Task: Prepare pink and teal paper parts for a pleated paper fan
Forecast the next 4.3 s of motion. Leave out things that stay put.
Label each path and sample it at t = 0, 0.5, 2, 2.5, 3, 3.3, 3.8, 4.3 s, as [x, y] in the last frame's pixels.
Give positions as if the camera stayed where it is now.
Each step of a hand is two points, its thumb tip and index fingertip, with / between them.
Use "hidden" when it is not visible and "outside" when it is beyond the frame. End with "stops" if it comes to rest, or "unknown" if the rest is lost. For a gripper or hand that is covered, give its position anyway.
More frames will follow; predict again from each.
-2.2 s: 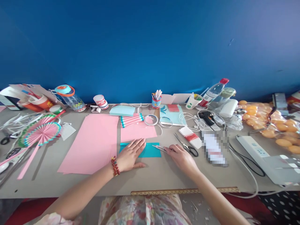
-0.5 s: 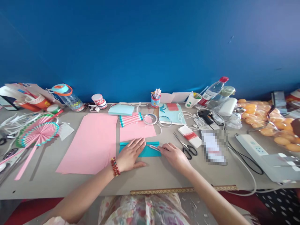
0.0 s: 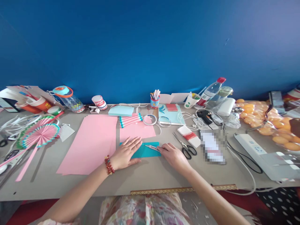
teal paper sheet: [140, 149] hidden hidden [141, 149] [146, 149] stops
pale pink craft knife: [157, 149] [156, 150] [152, 150] [150, 150] [154, 149] [155, 150] [152, 149] [150, 149]
right hand: [163, 151]/[158, 149] [161, 151]/[156, 148] [155, 151]/[151, 150] [152, 152]/[150, 151] [160, 151]/[155, 149] [160, 151]/[155, 148] [156, 151]/[151, 148] [154, 151]/[150, 150]

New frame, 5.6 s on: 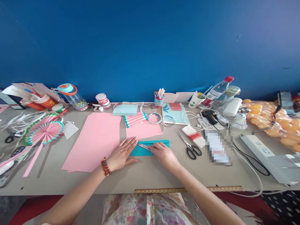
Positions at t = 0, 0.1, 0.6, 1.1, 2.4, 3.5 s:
left hand: [137, 160]/[139, 141] [134, 156]/[136, 138] [129, 154]/[132, 141] [128, 153]/[131, 139] [128, 141]/[137, 145] [129, 141]/[137, 146]

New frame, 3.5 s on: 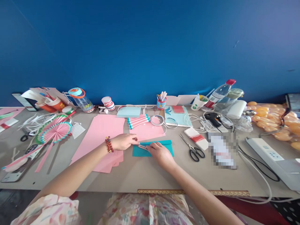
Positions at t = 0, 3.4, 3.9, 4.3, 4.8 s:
pale pink craft knife: [149, 149] [150, 161] stops
left hand: [133, 142]/[140, 146] [134, 142]/[137, 143] [134, 142]/[137, 143] [133, 142]/[137, 142] [131, 137]/[138, 134]

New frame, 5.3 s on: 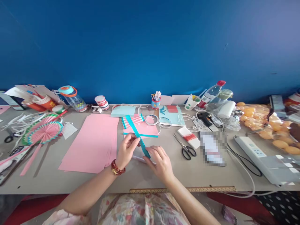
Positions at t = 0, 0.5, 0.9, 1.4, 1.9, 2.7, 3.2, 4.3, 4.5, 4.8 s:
teal paper sheet: [139, 139] [136, 145] [134, 147] stops
pale pink craft knife: [142, 160] [163, 153] [170, 156] [167, 156] [167, 157] [167, 159] [165, 158] [164, 160] [162, 160] [160, 161]
left hand: [138, 138]/[138, 139] [129, 145]/[132, 149] [139, 154]/[142, 151] [140, 156]/[145, 151] [139, 155]/[145, 152] [147, 178]/[148, 154] stops
right hand: [148, 156]/[146, 151] [166, 155]/[163, 154] [175, 160]/[169, 154] [174, 158]/[165, 154] [173, 158]/[164, 154] [171, 159]/[163, 156] [170, 160]/[162, 156] [168, 161]/[160, 157] [166, 162]/[159, 157] [164, 162]/[157, 157]

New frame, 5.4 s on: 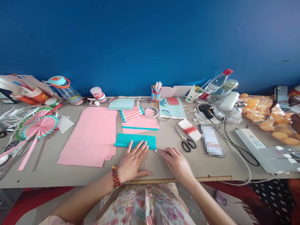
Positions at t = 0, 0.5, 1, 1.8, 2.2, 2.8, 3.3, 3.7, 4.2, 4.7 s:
teal paper sheet: [136, 141] [138, 141] [140, 140] [140, 140] [140, 140] [140, 140] [140, 140] [140, 141] [147, 139] [146, 139]
pale pink craft knife: [162, 154] [165, 152] [162, 152] [158, 152] [158, 152] [156, 152] [154, 153] [150, 152] [157, 152] [155, 151]
right hand: [166, 156]/[159, 150] [169, 155]/[161, 149] [166, 155]/[159, 149] [162, 155]/[155, 150] [161, 156]/[154, 150] [159, 155]/[152, 149] [156, 156]/[150, 149] [152, 156]/[148, 149] [159, 153]/[153, 148] [157, 154]/[151, 149]

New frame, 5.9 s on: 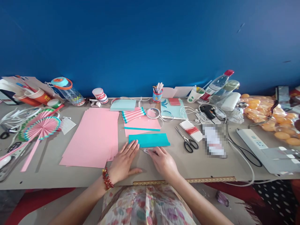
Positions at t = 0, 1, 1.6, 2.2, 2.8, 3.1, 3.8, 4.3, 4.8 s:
pale pink craft knife: [151, 153] [147, 153] [145, 153] [144, 153] [144, 153] [143, 153] [141, 161] [180, 136] [183, 139]
right hand: [152, 155]/[147, 151] [148, 156]/[143, 151] [146, 155]/[141, 151] [146, 155]/[142, 151] [147, 155]/[142, 151] [146, 155]/[141, 151] [146, 159]/[138, 156] [181, 136]/[175, 131] [160, 149]/[157, 146]

